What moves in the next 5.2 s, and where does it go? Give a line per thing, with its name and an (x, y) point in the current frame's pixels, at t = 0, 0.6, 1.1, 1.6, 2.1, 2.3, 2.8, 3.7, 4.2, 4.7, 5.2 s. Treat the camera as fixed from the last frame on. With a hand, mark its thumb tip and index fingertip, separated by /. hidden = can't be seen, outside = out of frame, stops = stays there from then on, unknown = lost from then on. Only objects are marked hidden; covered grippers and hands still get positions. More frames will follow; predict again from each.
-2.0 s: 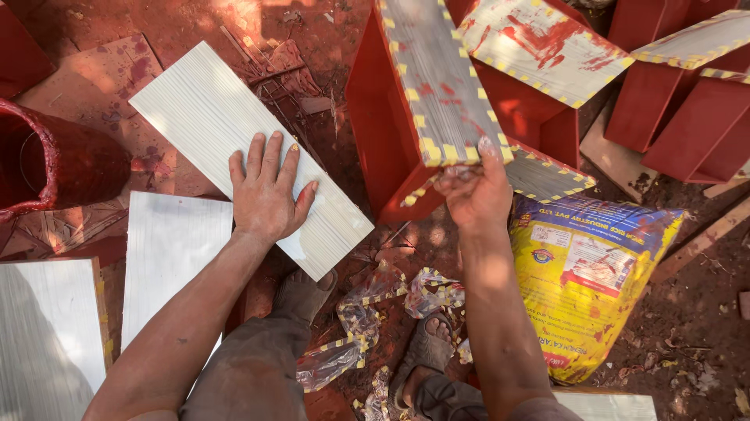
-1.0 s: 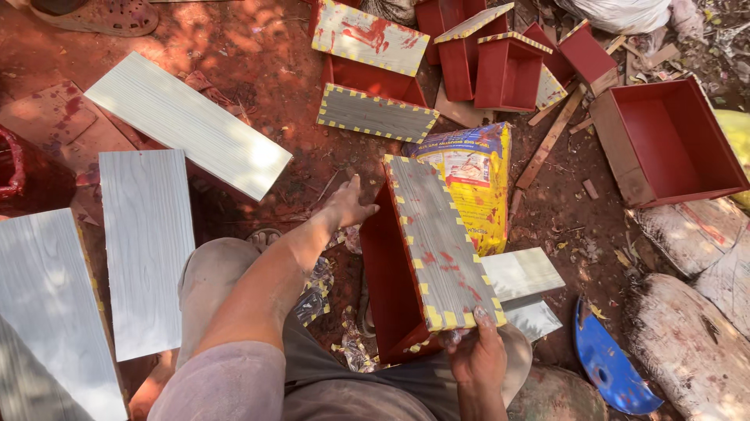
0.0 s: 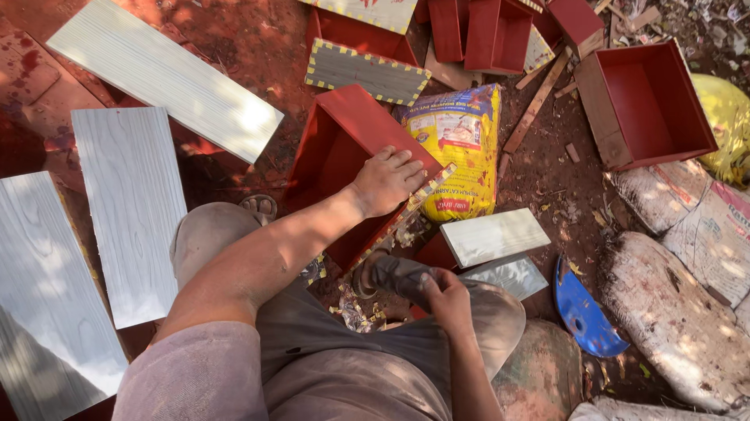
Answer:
red drawer with grey wood-grain front: (357, 170) (347, 193) (350, 196) (351, 196) (350, 196) (350, 196) (350, 193) (346, 192) (339, 182) (332, 177) (329, 175)
yellow patterned masking tape strip: (429, 187) (424, 199) (420, 206) (419, 203) (419, 202) (418, 203) (409, 245) (401, 280) (402, 348) (381, 256) (395, 245)
left hand: (406, 188)/(420, 172) (390, 214)/(398, 204) (393, 210)/(398, 201) (391, 210)/(401, 195) (390, 210)/(401, 195) (390, 210)/(402, 192) (389, 213)/(400, 189) (384, 199)/(392, 173) (377, 181)/(384, 157) (374, 177)/(379, 152) (368, 171)/(373, 148)
right hand: (425, 278)/(430, 275) (390, 228)/(403, 203) (407, 228)/(418, 225) (406, 226)/(410, 221) (410, 226)/(410, 219) (415, 232)/(411, 222) (415, 253)/(416, 254) (416, 314)/(416, 312) (396, 334)/(396, 341) (387, 237)/(387, 246) (389, 249)/(387, 255)

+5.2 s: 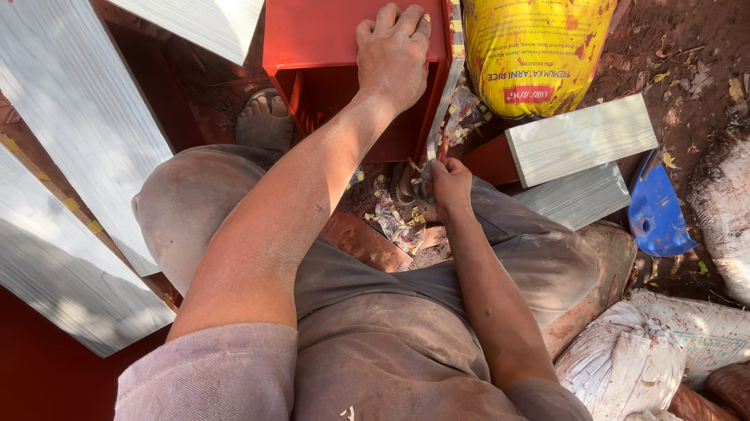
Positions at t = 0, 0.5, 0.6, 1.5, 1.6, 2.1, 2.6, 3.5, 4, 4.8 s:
red drawer with grey wood-grain front: (357, 64) (357, 70) (358, 70) (368, 68) (376, 71) (397, 100) (398, 96) (401, 94) (396, 92) (393, 94)
yellow patterned masking tape strip: (442, 154) (420, 200) (419, 202) (469, 196) (467, 202) (494, 197) (464, 160) stops
left hand: (414, 57)/(422, 18) (411, 56)/(422, 19) (412, 57)/(423, 18) (417, 73)/(437, 38) (419, 84)/(443, 56) (424, 137)/(454, 121) (435, 144)/(446, 132) (433, 148)/(444, 137) stops
right hand: (433, 160)/(431, 166) (419, 229)/(424, 224) (420, 242)/(421, 235) (472, 206)/(474, 192) (483, 203)/(483, 192) (505, 182)/(513, 176) (456, 166)/(449, 155) (457, 170)/(450, 153) (455, 170)/(451, 160) (454, 170)/(445, 156)

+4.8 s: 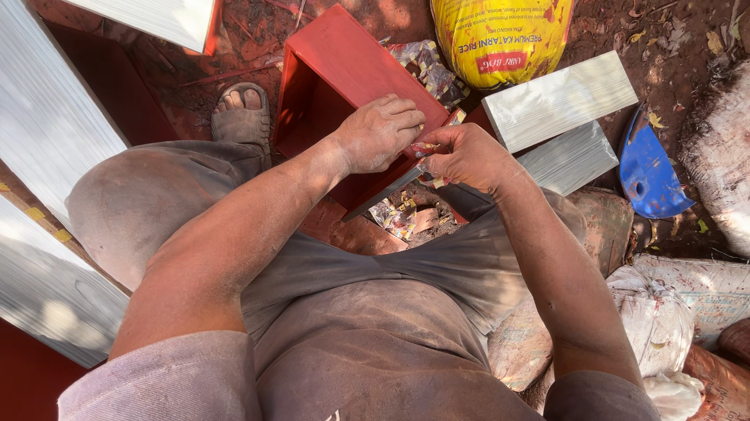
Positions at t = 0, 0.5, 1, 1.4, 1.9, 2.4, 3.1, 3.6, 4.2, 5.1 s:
yellow patterned masking tape strip: (429, 158) (429, 158) (430, 160) (434, 162) (429, 155) (435, 156) (430, 153) (441, 156) (469, 124) (516, 144)
left hand: (401, 147)/(414, 132) (400, 147)/(416, 129) (403, 146)/(418, 127) (404, 145)/(419, 127) (403, 142)/(419, 125) (403, 144)/(416, 130) (405, 142)/(418, 126) (404, 136)/(417, 122) (401, 137)/(414, 121) (389, 123)/(408, 103)
right hand: (425, 166)/(415, 153) (426, 167)/(416, 153) (428, 164)/(424, 155) (436, 156)/(429, 148) (433, 158)/(437, 158) (438, 158)/(438, 147) (431, 151)/(442, 150) (457, 148)/(454, 144) (499, 105)/(494, 107) (542, 151)/(555, 136)

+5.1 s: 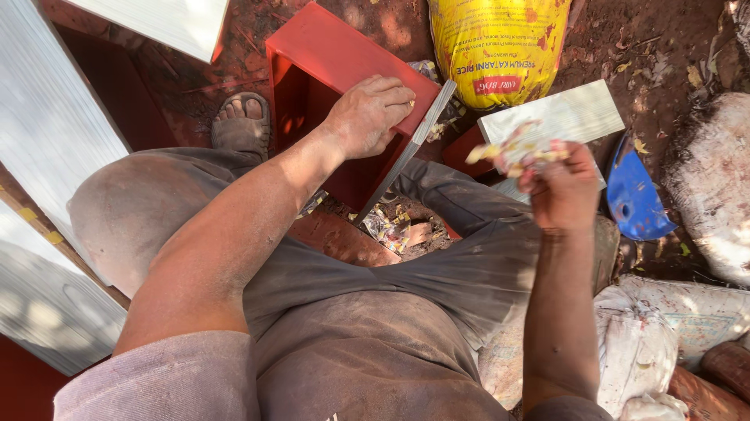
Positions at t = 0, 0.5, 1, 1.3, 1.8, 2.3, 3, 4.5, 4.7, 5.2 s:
yellow patterned masking tape strip: (516, 152) (403, 170) (397, 162) (392, 157) (392, 156) (393, 153) (394, 155) (391, 158) (388, 159) (390, 151)
left hand: (390, 127)/(409, 108) (381, 120)/(405, 106) (380, 116)/(404, 102) (379, 113)/(404, 97) (379, 111)/(404, 93) stops
right hand: (541, 160)/(554, 145) (416, 149)/(420, 144) (415, 134)/(418, 132) (411, 132)/(416, 129) (409, 130)/(414, 127) (411, 135)/(413, 127) (422, 130)/(419, 128) (408, 127)/(410, 127) (410, 128)/(407, 130) (414, 133)/(411, 131)

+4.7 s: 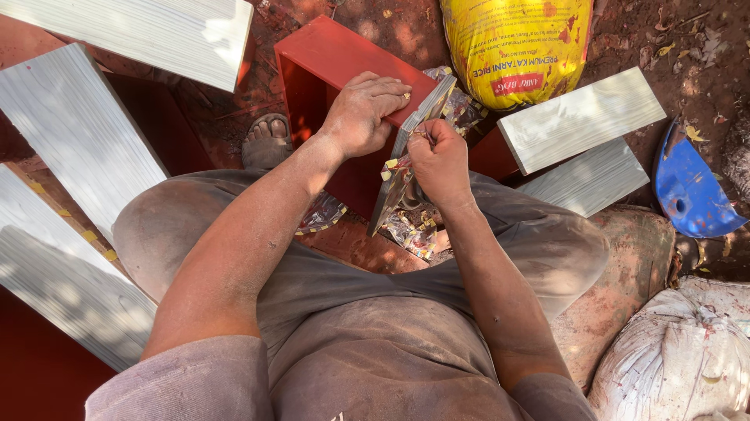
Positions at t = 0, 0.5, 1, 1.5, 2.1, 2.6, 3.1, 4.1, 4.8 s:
yellow patterned masking tape strip: (396, 166) (396, 158) (400, 167) (397, 157) (397, 157) (375, 165) (379, 158) (396, 140) (394, 150)
left hand: (382, 116)/(402, 101) (382, 117)/(404, 101) (384, 119)/(405, 103) (381, 118)/(402, 101) (378, 116)/(400, 100) (347, 130)/(371, 77) (408, 113)/(384, 104) (397, 120)/(391, 107) (409, 126)/(391, 103)
right hand: (415, 134)/(413, 137) (417, 139)/(415, 137) (422, 138)/(417, 137) (427, 133)/(422, 136) (426, 137)/(421, 137) (399, 134)/(392, 136) (403, 128)/(396, 129) (408, 107)/(405, 113) (409, 109)/(404, 113)

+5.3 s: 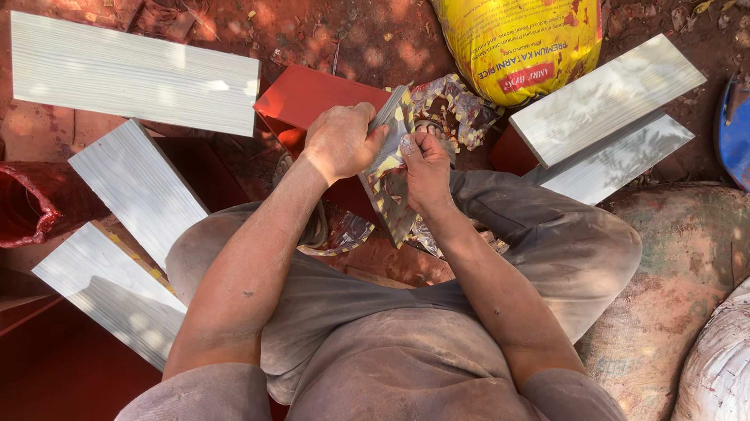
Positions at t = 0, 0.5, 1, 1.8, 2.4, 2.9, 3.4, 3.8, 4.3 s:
red drawer with grey wood-grain front: (340, 146) (338, 143) (338, 146) (333, 163) (347, 173) (344, 172) (327, 156) (326, 158) (332, 156)
yellow patterned masking tape strip: (390, 164) (387, 159) (387, 162) (384, 170) (406, 160) (407, 164) (387, 174) (390, 192) (406, 205)
left hand: (385, 129)/(366, 124) (383, 132)/(364, 130) (381, 138)/(364, 135) (393, 147)/(370, 127) (399, 138)/(390, 132) (396, 136)/(387, 131) (386, 132)/(367, 130) (386, 139)/(369, 127) (390, 142)/(376, 132)
right hand: (407, 137)/(403, 140) (400, 118)/(399, 123) (402, 116)/(401, 121) (396, 120)/(392, 125) (424, 126)/(417, 127) (421, 132)/(418, 131) (387, 159)/(389, 163) (401, 168)/(399, 170) (424, 184)/(422, 186)

